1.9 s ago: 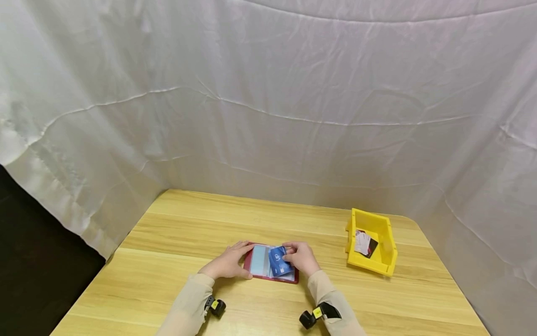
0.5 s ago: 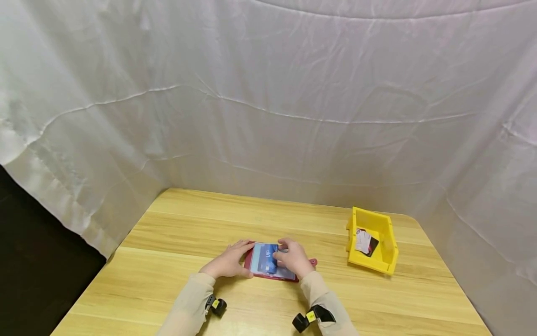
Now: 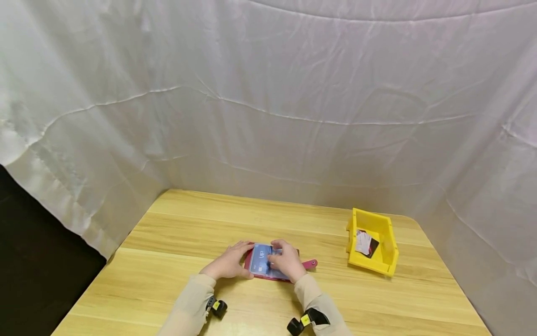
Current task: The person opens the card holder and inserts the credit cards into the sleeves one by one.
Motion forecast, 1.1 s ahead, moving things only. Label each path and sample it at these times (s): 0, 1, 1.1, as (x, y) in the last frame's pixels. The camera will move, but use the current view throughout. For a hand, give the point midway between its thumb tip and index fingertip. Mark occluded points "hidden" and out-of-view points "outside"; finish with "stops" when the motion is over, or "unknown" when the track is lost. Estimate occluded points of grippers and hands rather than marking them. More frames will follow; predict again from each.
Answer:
right hand: (271, 250) (298, 250) (303, 249)

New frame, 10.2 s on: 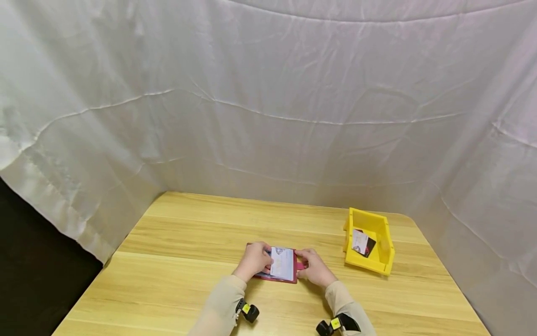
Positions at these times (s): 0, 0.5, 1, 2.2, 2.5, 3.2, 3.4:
white credit card: (279, 261) (280, 262) (281, 263) (259, 260) stops
left hand: (274, 256) (275, 257) (282, 262) (254, 263) (252, 256) (252, 260) (253, 260)

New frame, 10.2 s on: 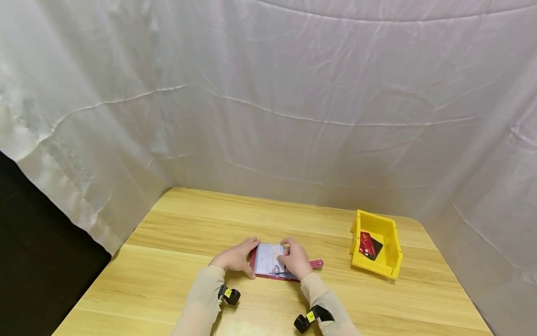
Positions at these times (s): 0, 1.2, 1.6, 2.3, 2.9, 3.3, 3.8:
right hand: (281, 250) (278, 250) (277, 251) (286, 251) (316, 249) (342, 240) (369, 226)

